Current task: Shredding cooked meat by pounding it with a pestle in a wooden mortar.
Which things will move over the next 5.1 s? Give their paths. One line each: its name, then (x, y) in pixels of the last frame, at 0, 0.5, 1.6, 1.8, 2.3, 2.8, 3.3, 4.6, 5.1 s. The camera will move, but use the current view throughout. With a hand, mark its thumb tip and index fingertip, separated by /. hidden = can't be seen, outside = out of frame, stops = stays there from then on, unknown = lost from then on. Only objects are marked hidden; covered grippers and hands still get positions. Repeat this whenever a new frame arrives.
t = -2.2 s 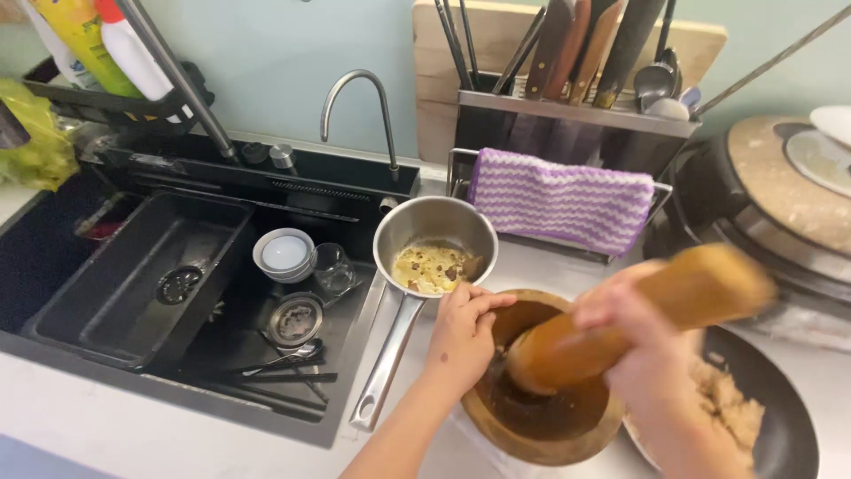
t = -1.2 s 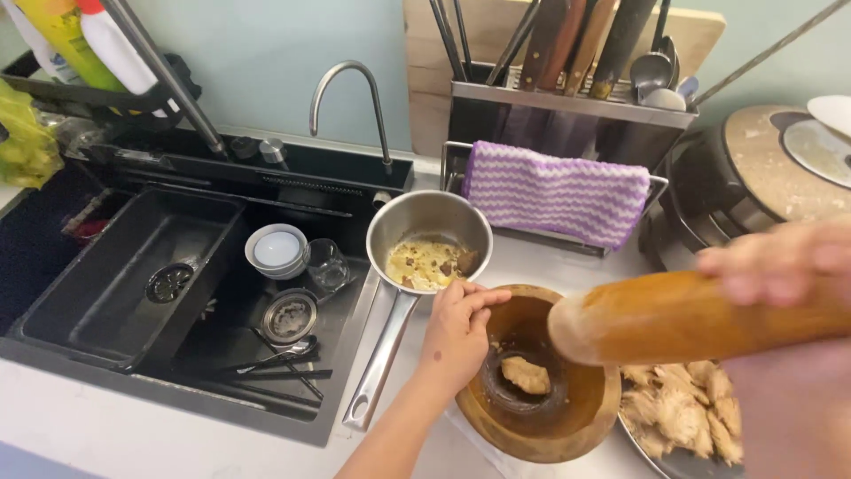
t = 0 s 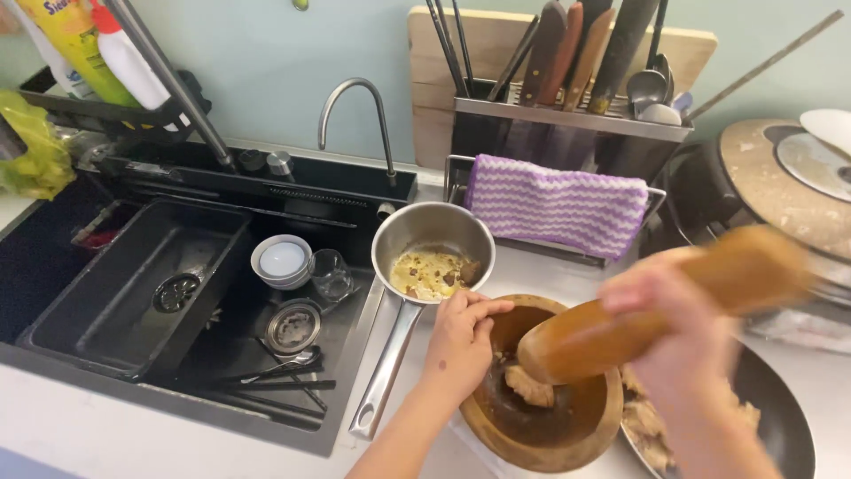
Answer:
wooden pestle: (658, 309) (685, 305) (602, 338) (701, 316) (710, 329) (741, 337) (591, 325) (598, 332) (631, 326)
left hand: (489, 325)/(509, 311) (488, 326)/(508, 312) (487, 324)/(507, 311) (488, 324)/(507, 311) (510, 382)/(522, 366) (518, 370)/(510, 367) (483, 316)/(485, 299) (480, 317)/(485, 303) (480, 320)/(484, 306)
right hand: (663, 284)/(662, 296) (702, 272)/(692, 291) (607, 303)/(612, 305) (774, 292)/(748, 310) (762, 295)/(749, 319) (808, 303)/(797, 332) (597, 280)/(601, 284) (602, 301)/(605, 303) (623, 288)/(625, 284)

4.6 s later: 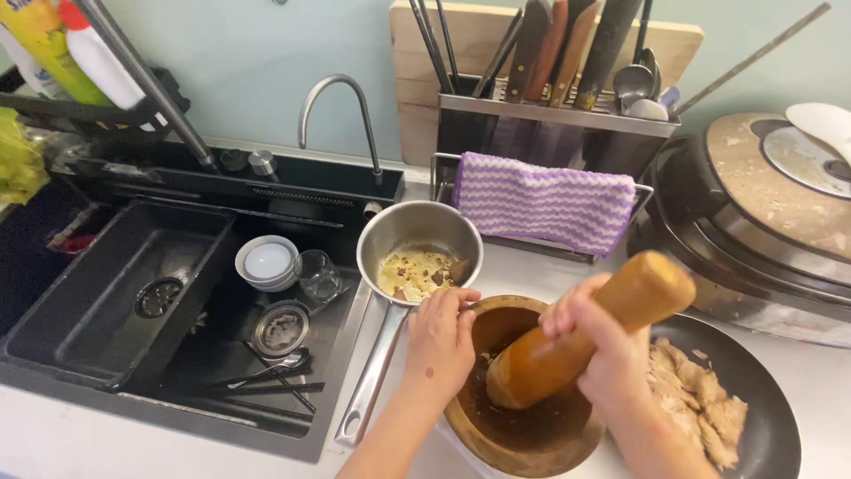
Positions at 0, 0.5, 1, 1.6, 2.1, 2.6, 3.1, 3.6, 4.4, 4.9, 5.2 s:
wooden pestle: (590, 333) (624, 326) (654, 299) (680, 306) (629, 323) (571, 345) (602, 330) (642, 310) (625, 302) (654, 318) (574, 346)
right hand: (594, 301)/(597, 303) (615, 287)/(617, 283) (661, 264)/(657, 268) (770, 256)/(738, 288) (604, 304)/(602, 307) (588, 308)/(584, 313) (594, 294)/(591, 300) (645, 280)/(632, 291) (634, 277)/(630, 286) (686, 292)/(663, 309) (551, 329)/(557, 325)

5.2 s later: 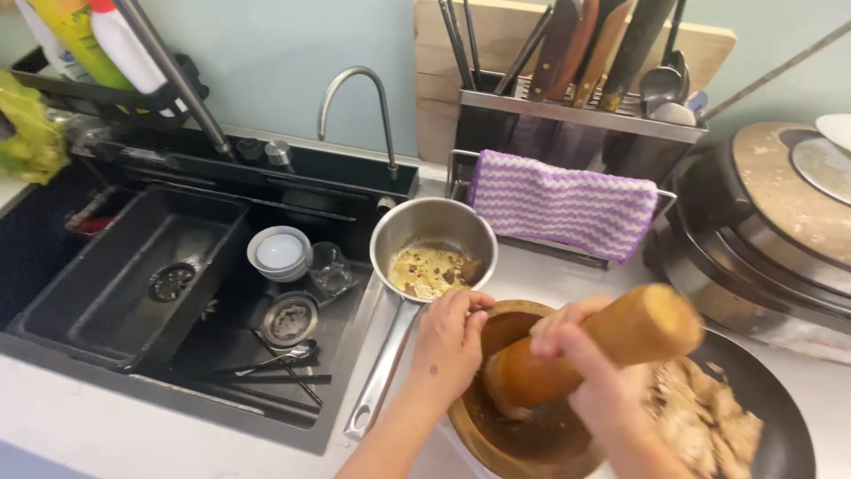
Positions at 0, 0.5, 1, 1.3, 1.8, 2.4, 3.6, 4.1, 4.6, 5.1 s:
wooden pestle: (593, 351) (638, 335) (699, 352) (647, 345) (757, 361) (588, 344) (701, 319) (703, 339) (614, 349) (597, 350)
piece of cooked meat: (513, 408) (513, 408) (513, 408) (513, 408) (553, 393) hidden (510, 394) stops
left hand: (483, 314)/(487, 305) (484, 317)/(488, 308) (485, 316)/(488, 309) (506, 340)/(501, 331) (512, 402)/(506, 389) (492, 329)/(501, 307) (490, 326)/(485, 303) stops
right hand: (570, 332)/(575, 329) (633, 312)/(626, 324) (718, 331)/(700, 341) (651, 313)/(651, 310) (807, 328)/(783, 355) (604, 304)/(602, 309) (746, 275)/(716, 296) (680, 322)/(671, 330) (607, 329)/(607, 325) (599, 322)/(597, 320)

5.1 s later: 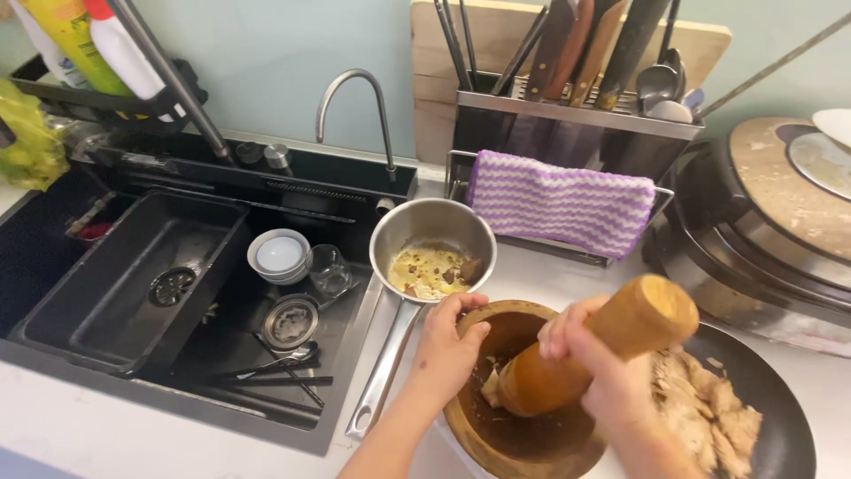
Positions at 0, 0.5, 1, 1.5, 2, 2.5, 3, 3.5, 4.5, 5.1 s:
wooden pestle: (596, 347) (623, 344) (672, 342) (706, 345) (741, 339) (753, 353) (596, 336) (628, 314) (709, 318) (600, 349)
piece of cooked meat: (493, 390) (493, 390) (493, 390) (493, 390) (545, 397) (540, 386) (512, 392) stops
left hand: (485, 326)/(481, 303) (486, 326)/(482, 304) (484, 323)/(480, 300) (489, 324)/(485, 302) (519, 397)/(520, 368) (512, 385)/(503, 382) (494, 333)/(500, 305) (480, 327)/(477, 290) (480, 324)/(476, 294) (480, 326)/(477, 298)
right hand: (598, 320)/(596, 317) (613, 329)/(602, 331) (666, 335)/(645, 336) (730, 323)/(702, 324) (794, 309)/(767, 327) (803, 321)/(776, 341) (573, 307)/(579, 305) (599, 295)/(600, 295) (699, 285)/(674, 303) (587, 324)/(596, 315)

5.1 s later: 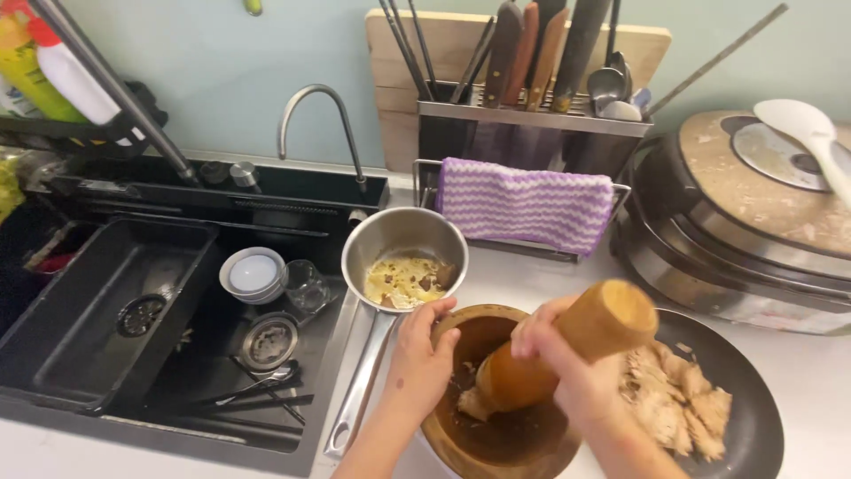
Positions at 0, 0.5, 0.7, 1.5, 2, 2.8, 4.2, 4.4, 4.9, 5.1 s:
wooden pestle: (566, 349) (586, 341) (675, 342) (685, 324) (659, 327) (704, 357) (533, 336) (572, 306) (626, 280) (534, 333)
piece of cooked meat: (475, 402) (475, 402) (475, 402) (475, 402) (475, 402) (509, 383) hidden (459, 396) stops
left hand: (456, 334)/(451, 306) (454, 335)/(452, 312) (455, 334)/(453, 311) (455, 334)/(454, 312) (458, 333)/(456, 312) (489, 389)/(482, 385) (442, 325)/(447, 308) stops
right hand: (553, 325)/(562, 316) (563, 327)/(563, 324) (693, 338)/(658, 331) (707, 311)/(669, 307) (639, 317)/(624, 315) (741, 334)/(712, 352) (500, 319)/(505, 316) (535, 288)/(539, 284) (618, 252)/(609, 265) (539, 287)/(539, 289)

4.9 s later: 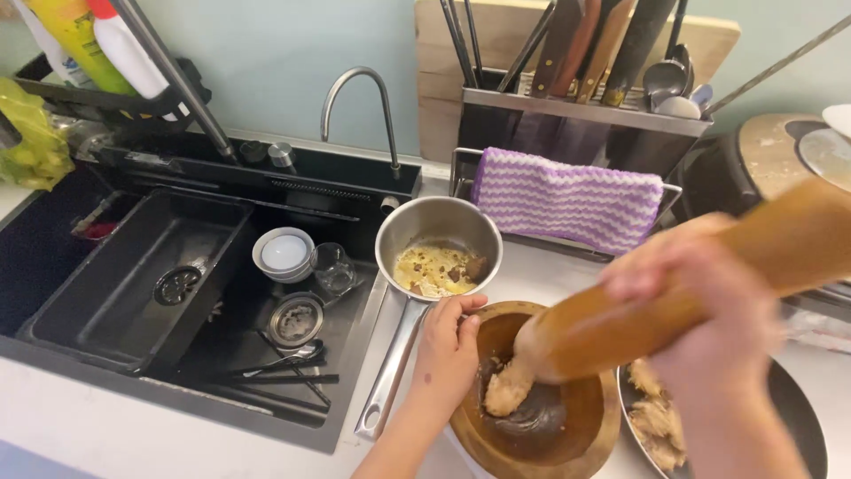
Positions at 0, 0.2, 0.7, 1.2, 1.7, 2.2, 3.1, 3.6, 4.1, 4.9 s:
wooden pestle: (685, 290) (573, 338) (580, 324) (592, 316) (612, 305) (671, 288) (752, 340) (670, 307) (572, 337) (676, 290)
piece of cooked meat: (508, 387) (508, 387) (508, 387) (508, 387) (508, 387) (508, 387) (553, 393) (509, 402) stops
left hand: (473, 322)/(479, 307) (474, 324)/(480, 309) (473, 323)/(480, 309) (472, 324)/(479, 311) (472, 322)/(478, 309) (472, 325)/(478, 312) (534, 396)/(525, 389) (494, 333)/(499, 308) (482, 337)/(492, 308) (484, 337)/(492, 308)
right hand: (678, 260)/(665, 274) (582, 291)/(581, 293) (562, 281)/(564, 285) (575, 279)/(581, 280) (589, 270)/(590, 271) (624, 281)/(625, 281) (769, 306)/(754, 328) (631, 289)/(624, 293) (571, 287)/(570, 296) (637, 269)/(633, 280)

